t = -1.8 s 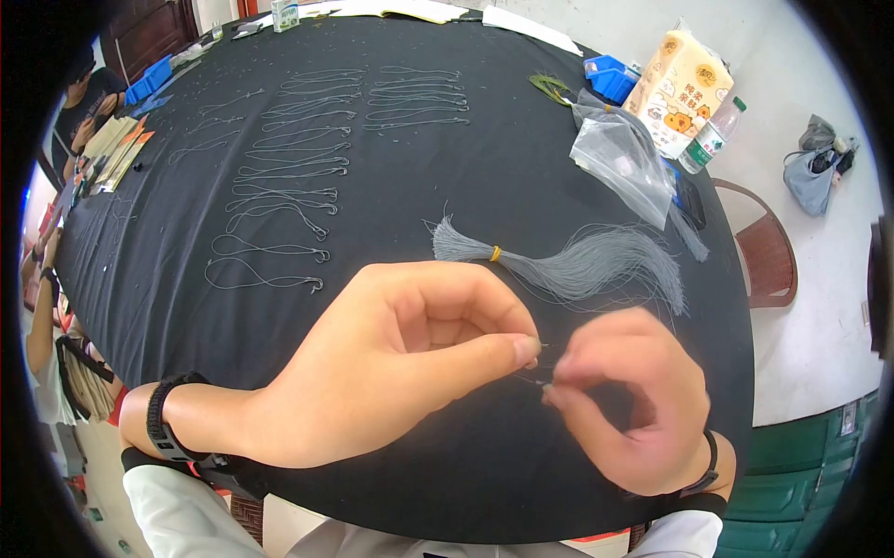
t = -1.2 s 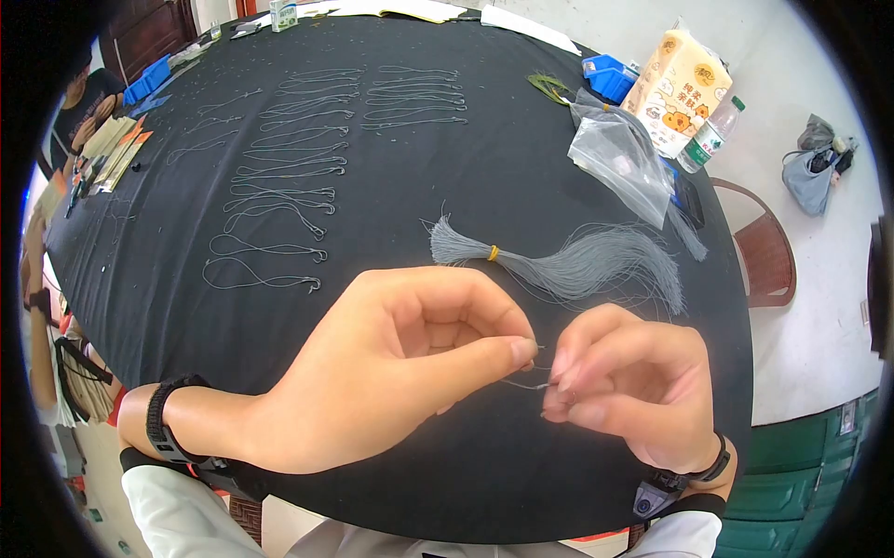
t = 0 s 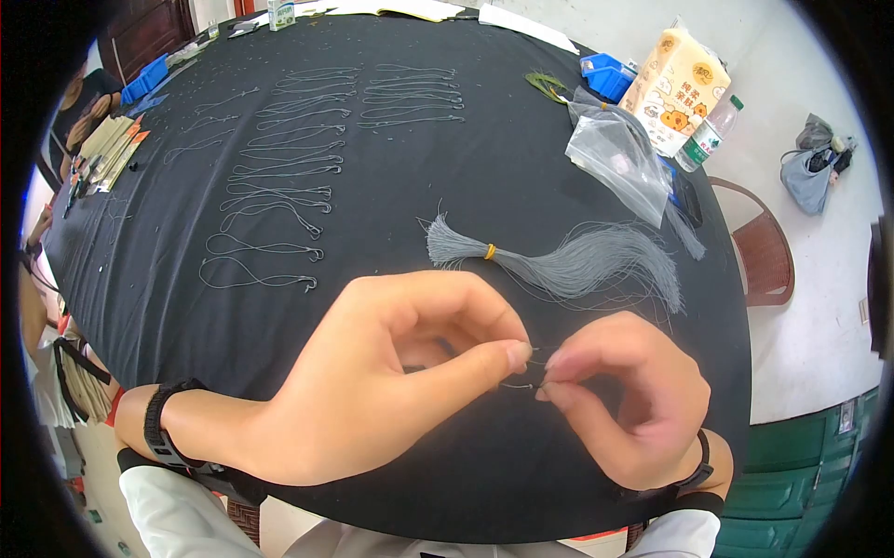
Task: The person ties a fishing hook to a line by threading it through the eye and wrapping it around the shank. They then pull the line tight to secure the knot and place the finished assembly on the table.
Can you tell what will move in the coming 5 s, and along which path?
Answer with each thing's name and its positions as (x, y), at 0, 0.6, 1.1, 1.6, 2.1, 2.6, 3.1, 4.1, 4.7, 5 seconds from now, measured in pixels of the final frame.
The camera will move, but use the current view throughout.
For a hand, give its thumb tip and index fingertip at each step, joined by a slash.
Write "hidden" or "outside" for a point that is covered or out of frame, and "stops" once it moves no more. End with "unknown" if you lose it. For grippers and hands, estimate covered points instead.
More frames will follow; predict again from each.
small metal fishing hook: (532, 356) (546, 381) (543, 383) (543, 364) (542, 366) (546, 355) (547, 356) (519, 320) (514, 325) (513, 326)
strand of gray fishing line: (520, 385) (544, 379) (553, 369) (548, 403) (526, 423) (555, 416) (549, 415) (521, 333) (515, 366) (515, 367)
left hand: (519, 356)/(516, 347) (514, 397)/(530, 380) (511, 396)/(522, 380) (521, 370)/(525, 359) (522, 365)/(528, 360) (525, 351)/(527, 351) (526, 359)/(523, 363) (488, 331)/(493, 323) (503, 332)/(499, 327) (507, 333)/(503, 328)
right hand: (551, 385)/(556, 354) (555, 378)/(568, 318) (568, 366)/(554, 332) (541, 388)/(542, 356) (546, 382)/(551, 372) (567, 365)/(574, 356) (565, 365)/(572, 358) (529, 334)/(531, 316) (532, 336)/(529, 311) (533, 340)/(530, 314)

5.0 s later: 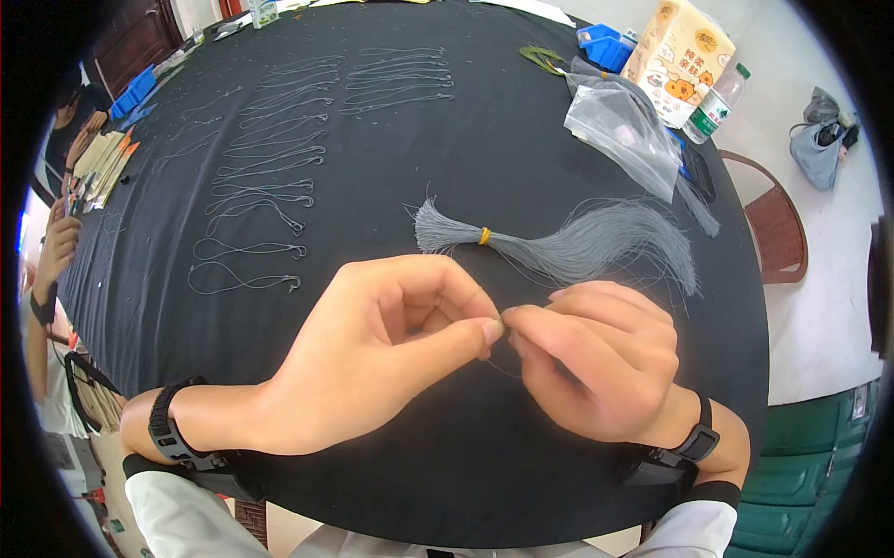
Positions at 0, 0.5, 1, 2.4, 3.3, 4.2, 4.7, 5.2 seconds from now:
small metal fishing hook: (501, 322) (501, 325) (469, 353) (508, 336) (500, 311) (507, 330) stops
strand of gray fishing line: (504, 370) (508, 366) (504, 316) (483, 400) (494, 369) (509, 363) stops
left hand: (493, 331)/(489, 325) (489, 343)/(489, 329) (493, 323)/(491, 314) (500, 329)/(497, 325) (454, 314)/(465, 304) (470, 334)/(490, 322) stops
right hand: (527, 337)/(519, 309) (526, 353)/(523, 321) (525, 331)/(515, 296) (521, 313)/(493, 324) (508, 358)/(488, 352) (527, 332)/(528, 322) (526, 337)/(528, 323) (523, 342)/(525, 322)

